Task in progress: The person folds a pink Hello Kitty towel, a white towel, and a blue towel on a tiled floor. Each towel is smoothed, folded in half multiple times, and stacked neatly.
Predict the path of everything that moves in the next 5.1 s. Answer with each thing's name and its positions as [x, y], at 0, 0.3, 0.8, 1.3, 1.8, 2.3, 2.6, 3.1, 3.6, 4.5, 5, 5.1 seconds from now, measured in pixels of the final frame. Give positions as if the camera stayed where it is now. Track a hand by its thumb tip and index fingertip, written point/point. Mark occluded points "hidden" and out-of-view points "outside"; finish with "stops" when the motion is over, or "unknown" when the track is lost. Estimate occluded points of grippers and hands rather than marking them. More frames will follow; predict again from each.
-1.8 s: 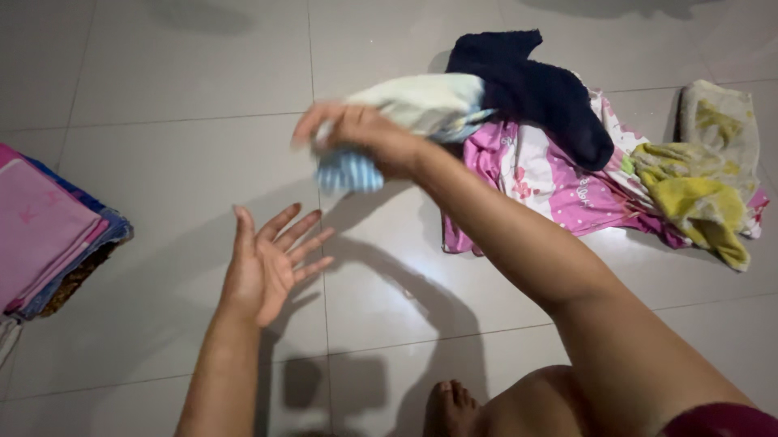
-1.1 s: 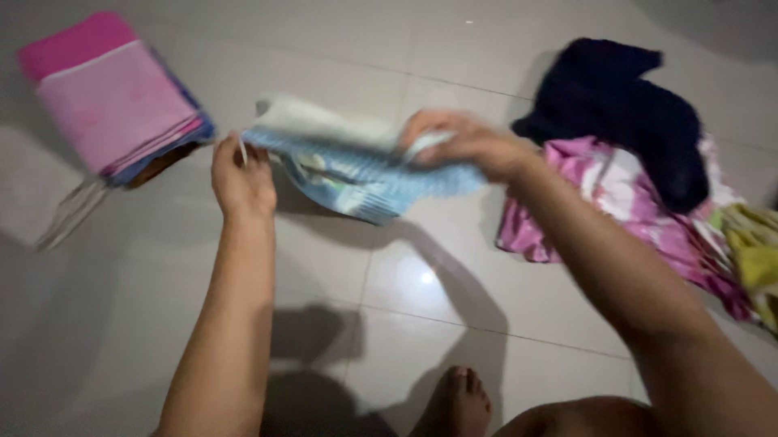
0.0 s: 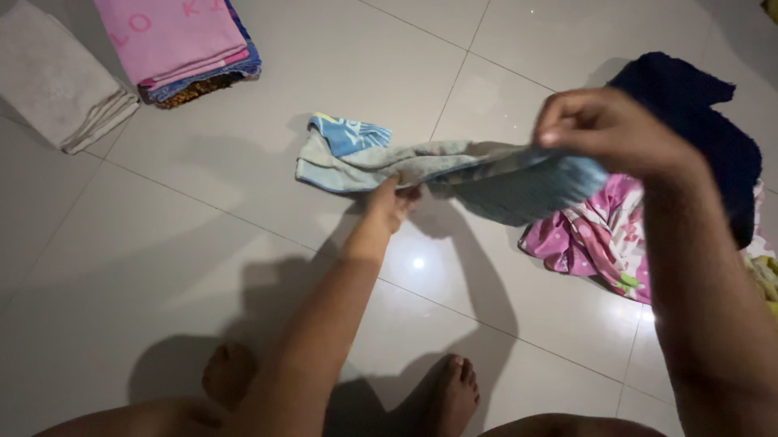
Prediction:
blue patterned towel: [444, 170] [464, 175] [437, 99] [396, 144] [400, 148] [403, 139] [415, 147] [419, 155] [421, 156] [426, 157] [424, 149] [421, 143]
left hand: [397, 173]/[408, 175] [321, 123]/[326, 121] [254, 101]/[262, 85] [300, 205]/[302, 209] [256, 214]/[260, 211] [384, 115]/[380, 111] [406, 111]/[403, 108] [410, 114]/[407, 105] [410, 111]/[408, 105] [417, 112]/[418, 95] [409, 94]/[405, 79] [392, 85]/[387, 69]
right hand: [544, 138]/[542, 148] [596, 144]/[591, 137] [667, 96]/[670, 89] [590, 157]/[583, 156] [601, 148]/[622, 135] [456, 93]/[463, 84] [425, 105]/[432, 95] [421, 112]/[427, 107] [419, 111]/[428, 107] [428, 107]/[427, 101] [436, 131]/[443, 119] [452, 126]/[453, 114]

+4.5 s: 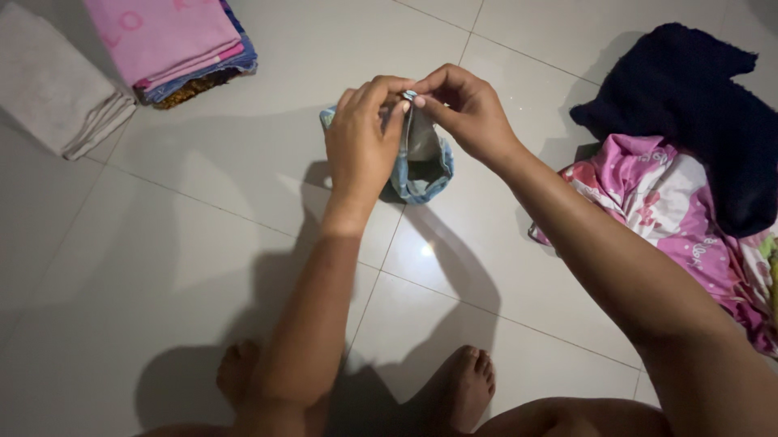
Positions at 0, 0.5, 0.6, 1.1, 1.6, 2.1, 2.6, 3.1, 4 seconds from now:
blue patterned towel: [418, 152] [416, 144] [412, 137] [390, 113] [429, 103] [432, 107] [413, 66] [404, 146] [413, 155]
left hand: [406, 106]/[406, 87] [396, 88]/[391, 72] [378, 79]/[371, 62] [301, 48]/[287, 41] [286, 49]/[270, 39] [320, 35]/[311, 17] [297, 87]/[296, 76] [310, 191]/[315, 190] [408, 150]/[401, 118]
right hand: [418, 99]/[417, 92] [428, 124]/[434, 111] [445, 117]/[445, 105] [533, 94]/[535, 84] [616, 34]/[607, 28] [610, 26]/[591, 28] [572, 118]/[557, 112] [470, 238]/[463, 227] [420, 155]/[443, 136]

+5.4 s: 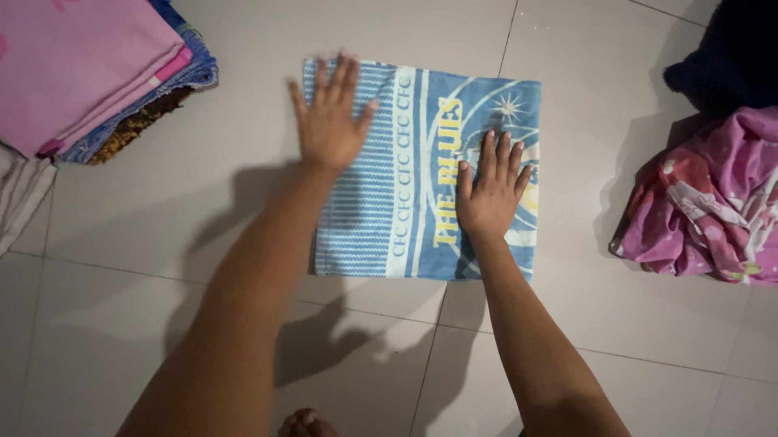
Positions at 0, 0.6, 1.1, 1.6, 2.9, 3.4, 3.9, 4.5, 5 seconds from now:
blue patterned towel: [423, 172] [418, 178] [421, 179] [419, 174] [422, 189] [427, 181] [424, 184] [422, 176] [426, 175]
left hand: [378, 102]/[356, 58] [363, 110]/[350, 67] [353, 106]/[340, 63] [392, 160]/[388, 119] [399, 262]/[394, 212] [379, 249]/[362, 201] [390, 209]/[376, 162] [354, 119]/[335, 77] [338, 80]/[332, 62]
right hand: [465, 165]/[493, 135] [401, 150]/[426, 110] [480, 108]/[518, 71] [404, 162]/[426, 120] [513, 247]/[563, 237] [440, 221]/[474, 193] [441, 202]/[472, 170] [522, 135]/[550, 110] [530, 89]/[554, 86]

